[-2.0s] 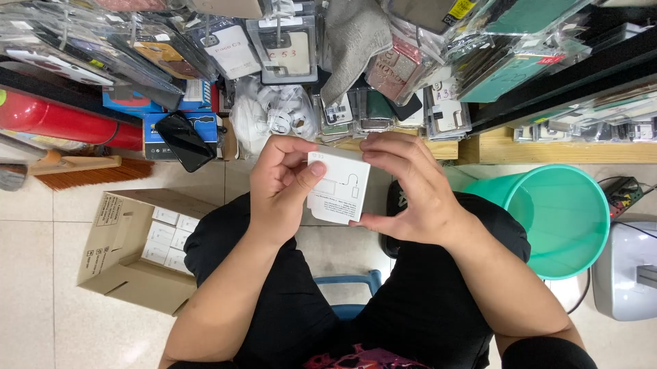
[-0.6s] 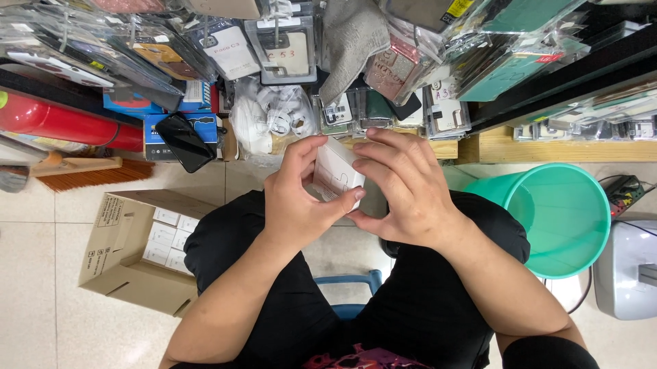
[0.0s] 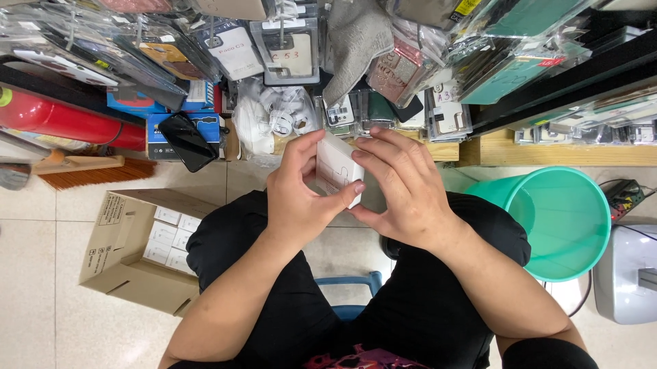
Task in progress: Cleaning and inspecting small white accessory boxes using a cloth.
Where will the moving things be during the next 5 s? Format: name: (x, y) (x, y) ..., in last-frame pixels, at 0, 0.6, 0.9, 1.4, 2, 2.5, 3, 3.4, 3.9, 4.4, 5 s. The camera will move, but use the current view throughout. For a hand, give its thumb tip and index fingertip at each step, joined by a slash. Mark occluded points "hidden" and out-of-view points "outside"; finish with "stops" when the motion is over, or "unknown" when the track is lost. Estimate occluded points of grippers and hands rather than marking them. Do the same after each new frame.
small white cardboard cable box: (338, 169) (343, 173) (319, 134) (328, 167) (363, 183) (351, 200) (353, 208) (354, 209) (357, 209) (351, 210) (350, 201)
left hand: (359, 184)/(319, 130) (315, 145)/(313, 137) (288, 134)/(282, 130) (298, 149)/(286, 116) (354, 182)/(349, 161) (340, 171)/(341, 165) (341, 175)/(342, 178) (340, 175)/(344, 180) (350, 176)/(346, 178) (346, 178)/(341, 173) (344, 177)/(344, 169)
right hand: (351, 194)/(352, 152) (390, 183)/(377, 122) (366, 184)/(363, 174) (382, 164)/(382, 179) (376, 163)/(373, 158) (360, 178)/(354, 164) (365, 177)/(361, 173) (367, 176)/(361, 175) (366, 176)/(362, 177) (361, 178)/(356, 166) (357, 176)/(353, 174)

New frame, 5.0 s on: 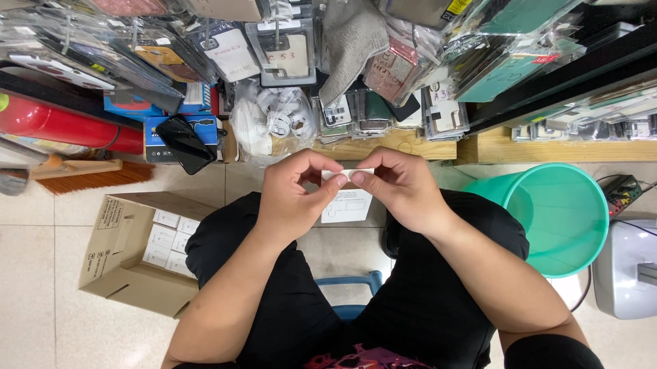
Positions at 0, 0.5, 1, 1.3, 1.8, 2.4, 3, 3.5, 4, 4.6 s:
small white cardboard cable box: (347, 201) (349, 187) (349, 189) (350, 194) (346, 194) (347, 183) (344, 185) (350, 192) (353, 187) (346, 193)
left hand: (341, 177)/(341, 169) (346, 175)/(344, 168) (346, 177)/(346, 174) (346, 176)/(346, 174) (338, 168)/(341, 160) (348, 174)/(339, 152) (337, 167)/(332, 152) (333, 191)/(336, 149) (358, 207)/(356, 170) (372, 228)/(351, 180)
right hand: (353, 176)/(350, 174) (357, 176)/(357, 169) (356, 176)/(355, 174) (357, 175)/(356, 177) (368, 168)/(366, 173) (363, 173)/(366, 152) (360, 182)/(361, 158) (374, 183)/(376, 163) (361, 198)/(364, 179) (374, 236)/(362, 209)

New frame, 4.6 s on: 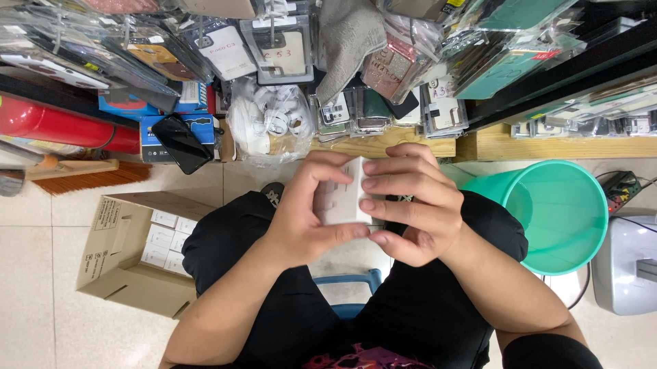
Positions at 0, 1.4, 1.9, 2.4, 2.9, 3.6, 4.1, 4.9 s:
small white cardboard cable box: (344, 194) (365, 218) (349, 201) (354, 207) (363, 211) (354, 208) (359, 209) (187, 161)
left hand: (370, 229)/(348, 181) (394, 249)/(356, 219) (378, 231)/(339, 192) (384, 238)/(347, 198) (388, 251)/(358, 195) (335, 218)/(369, 170) (350, 224)/(374, 173) (130, 169)/(193, 122)
right hand: (371, 237)/(360, 210) (385, 197)/(384, 172) (370, 225)/(363, 155) (371, 212)/(364, 167) (387, 171)/(375, 176) (391, 173)/(380, 166) (401, 146)/(383, 159) (304, 151)/(305, 148)

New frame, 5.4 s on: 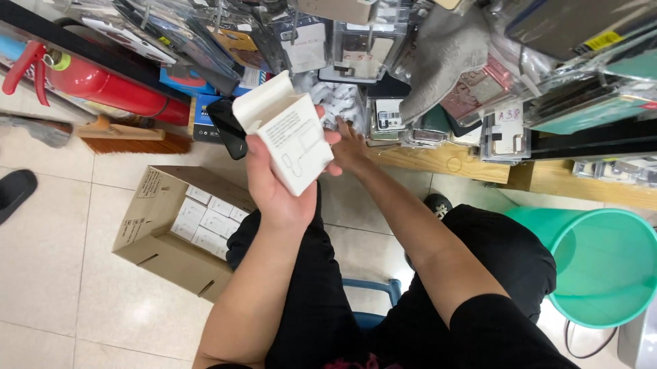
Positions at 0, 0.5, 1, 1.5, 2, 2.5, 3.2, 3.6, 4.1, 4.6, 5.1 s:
small white cardboard cable box: (293, 140) (307, 137) (332, 139) (413, 233) (419, 242) (428, 251) (435, 257) (436, 256) (404, 224) (401, 213) (393, 224)
coiled white charging cable: hidden hidden (393, 161) (467, 196) (481, 208) (496, 234) (496, 232) (479, 217) (470, 200) (474, 196) (458, 204)
left hand: (250, 135)/(287, 101) (267, 123)/(308, 92) (352, 150)/(347, 124) (422, 260)/(447, 200) (426, 281)/(462, 231) (422, 275)/(467, 246) (433, 281)/(469, 249) (441, 281)/(467, 242) (404, 246)/(441, 204) (395, 221)/(434, 195) (383, 242)/(419, 195)
right hand: (327, 154)/(324, 132) (320, 142)/(325, 130) (400, 178)/(405, 155) (468, 213)/(487, 192) (482, 224)/(481, 219) (486, 286)/(466, 268) (482, 254)/(486, 245) (476, 229)/(477, 229) (479, 222)/(473, 203) (451, 234)/(481, 213) (460, 242)/(455, 222)

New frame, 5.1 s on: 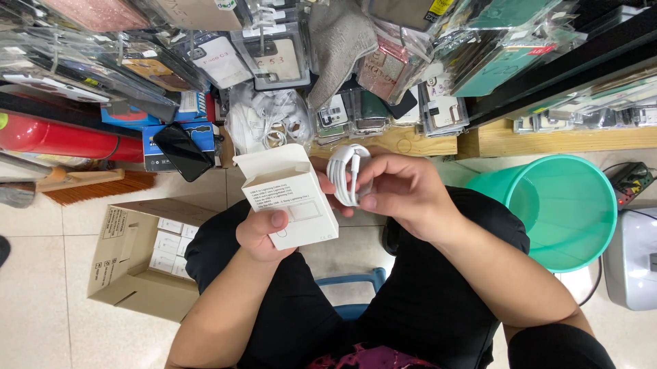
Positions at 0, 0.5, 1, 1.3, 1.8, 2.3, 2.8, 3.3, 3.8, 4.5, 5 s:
small white cardboard cable box: (291, 203) (291, 193) (289, 190) (289, 185) (292, 184) (289, 178) (292, 182) (302, 186) (310, 185) (317, 190) (316, 199)
coiled white charging cable: (348, 173) (347, 169) (346, 169) (348, 168) (346, 166) (349, 160) (352, 157) (352, 152) (354, 155) (364, 142) (369, 149)
left hand: (285, 221)/(309, 171) (289, 203)/(301, 154) (283, 198)/(309, 158) (281, 194)/(313, 158) (289, 192)/(311, 153) (280, 177)/(311, 150) (284, 183)/(324, 154) (302, 199)/(338, 154) (327, 205)/(327, 147) (342, 212)/(346, 162) (339, 229)/(347, 161)
right hand: (355, 207)/(352, 191) (356, 205)/(360, 182) (356, 199)/(359, 194) (357, 193)/(364, 190) (354, 190)/(360, 196) (362, 177)/(367, 190) (369, 162)/(363, 188) (375, 152)/(362, 183) (369, 159)/(358, 185) (350, 168)/(357, 180) (346, 182)/(355, 184)

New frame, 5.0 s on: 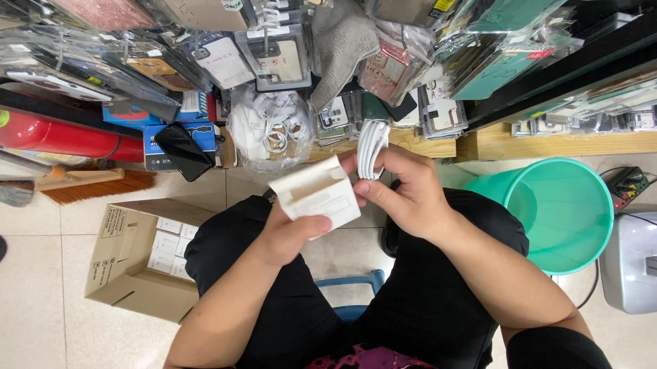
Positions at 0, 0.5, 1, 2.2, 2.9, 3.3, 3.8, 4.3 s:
small white cardboard cable box: (319, 199) (316, 194) (313, 200) (334, 181) (338, 188) (341, 192) (345, 198) (348, 200)
coiled white charging cable: (372, 150) (375, 146) (379, 154) (389, 186) (385, 164) (369, 149) (365, 157) (369, 165)
left hand: (342, 228)/(349, 162) (330, 216)/(340, 161) (323, 221)/(340, 167) (344, 187)/(330, 132) (340, 196)/(317, 170) (349, 198)/(330, 166) (349, 203)/(330, 166) (354, 210)/(335, 170)
right hand: (349, 181)/(358, 184) (356, 172)/(375, 166) (357, 176)/(374, 174) (369, 224)/(366, 184) (365, 192)/(371, 167) (362, 164)/(376, 156) (358, 174)/(377, 156) (359, 175)/(366, 146)

